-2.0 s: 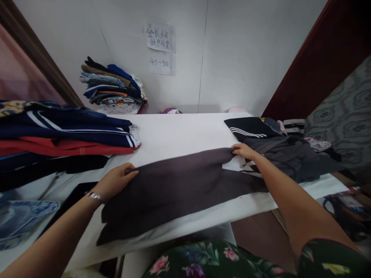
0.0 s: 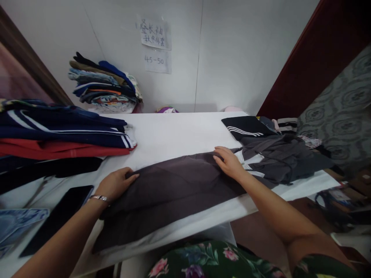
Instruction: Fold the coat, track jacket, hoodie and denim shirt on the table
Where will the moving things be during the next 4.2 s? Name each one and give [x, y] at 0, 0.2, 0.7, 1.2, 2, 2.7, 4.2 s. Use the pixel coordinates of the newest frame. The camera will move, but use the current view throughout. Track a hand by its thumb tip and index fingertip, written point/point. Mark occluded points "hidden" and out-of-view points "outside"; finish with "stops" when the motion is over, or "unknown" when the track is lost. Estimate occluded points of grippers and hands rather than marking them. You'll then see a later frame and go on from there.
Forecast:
dark gray and white hoodie: [200, 184] [199, 182] [212, 182] [206, 184] [202, 184] [194, 180] [211, 180]
left hand: [139, 175]/[133, 178] [139, 174]/[133, 179] [121, 181]/[115, 187] [119, 182]/[111, 181] [132, 193]/[120, 177] [117, 181]/[113, 170] [150, 170]/[145, 163]
right hand: [215, 158]/[212, 153] [208, 168]/[207, 160] [209, 168]/[207, 162] [205, 180]/[202, 167] [206, 181]/[204, 168] [196, 183]/[192, 172] [182, 171]/[184, 160]

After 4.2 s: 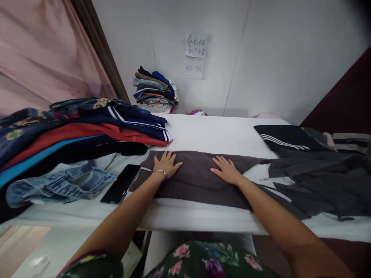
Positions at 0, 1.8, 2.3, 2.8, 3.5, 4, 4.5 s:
dark gray and white hoodie: [238, 184] [217, 173] [218, 178] [207, 174] [205, 177] [206, 175] [204, 175]
right hand: [210, 169]/[211, 159] [359, 177]/[364, 181] [358, 167]/[345, 163] [225, 171]/[222, 162] [212, 184]/[205, 176] [216, 181]/[218, 163] [231, 162]/[229, 160]

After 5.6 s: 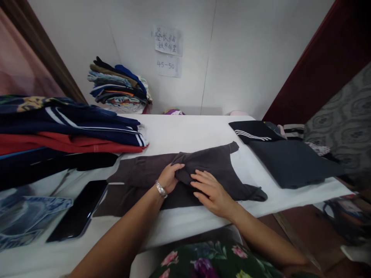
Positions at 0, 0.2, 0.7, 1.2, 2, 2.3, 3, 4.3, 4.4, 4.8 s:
dark gray and white hoodie: [183, 178] [183, 176] [177, 178] [177, 179] [177, 179] [178, 180] [210, 174] stops
left hand: [187, 165]/[185, 164] [173, 155]/[173, 153] [156, 162]/[154, 157] [153, 165]/[150, 158] [152, 167]/[154, 159] [153, 167]/[155, 159] [182, 168]/[183, 163] [165, 170]/[154, 168] [166, 172]/[155, 166] [162, 170]/[153, 165]
right hand: [198, 194]/[189, 184] [227, 190]/[219, 181] [226, 199]/[219, 185] [222, 201]/[212, 187] [218, 151]/[217, 148] [228, 162]/[231, 156] [253, 162]/[255, 153] [204, 172]/[200, 160] [204, 174]/[200, 160] [203, 175]/[198, 164]

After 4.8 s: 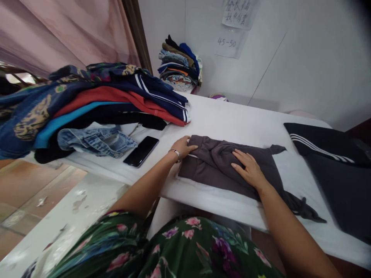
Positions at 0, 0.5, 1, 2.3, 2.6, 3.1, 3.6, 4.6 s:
dark gray and white hoodie: [238, 168] [238, 170] [239, 169] [235, 162] [238, 162] [235, 162] [249, 168] [244, 165]
left hand: [195, 145]/[190, 138] [192, 163]/[184, 165] [185, 161]/[181, 161] [226, 158]/[226, 145] [226, 158]/[226, 145] [226, 169]/[235, 160] [242, 146]/[242, 143] [223, 162]/[232, 161]
right hand: [233, 164]/[231, 153] [233, 164]/[231, 153] [232, 164]/[230, 154] [332, 222]/[329, 211] [316, 218]/[322, 205] [293, 216]/[286, 212] [280, 202]/[280, 204] [319, 221]/[317, 210]

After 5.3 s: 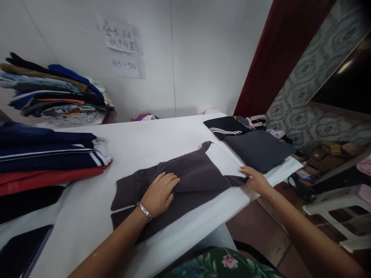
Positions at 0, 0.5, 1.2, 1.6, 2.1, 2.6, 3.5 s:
dark gray and white hoodie: [183, 184] [178, 185] [177, 185] [175, 187] [175, 187] [179, 188] hidden
left hand: [169, 192]/[181, 181] [171, 194]/[180, 181] [170, 194]/[181, 181] [170, 196]/[181, 181] [174, 199]/[182, 182] [157, 178]/[159, 170] unknown
right hand: [248, 179]/[239, 172] [205, 146]/[203, 143] [206, 148]/[206, 142] [201, 146]/[201, 141] [195, 155]/[194, 151] [187, 170]/[185, 161] [178, 182]/[174, 174]

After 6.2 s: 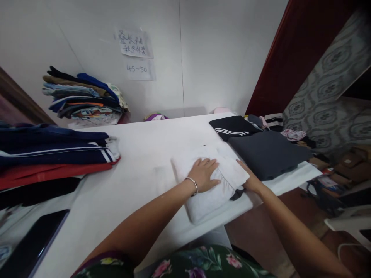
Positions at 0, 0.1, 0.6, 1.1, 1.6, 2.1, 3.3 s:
left hand: [221, 182]/[220, 165] [221, 182]/[220, 165] [222, 184]/[220, 167] [221, 201]/[222, 184] [203, 193]/[203, 179] [194, 182]/[182, 165] [192, 180]/[178, 168]

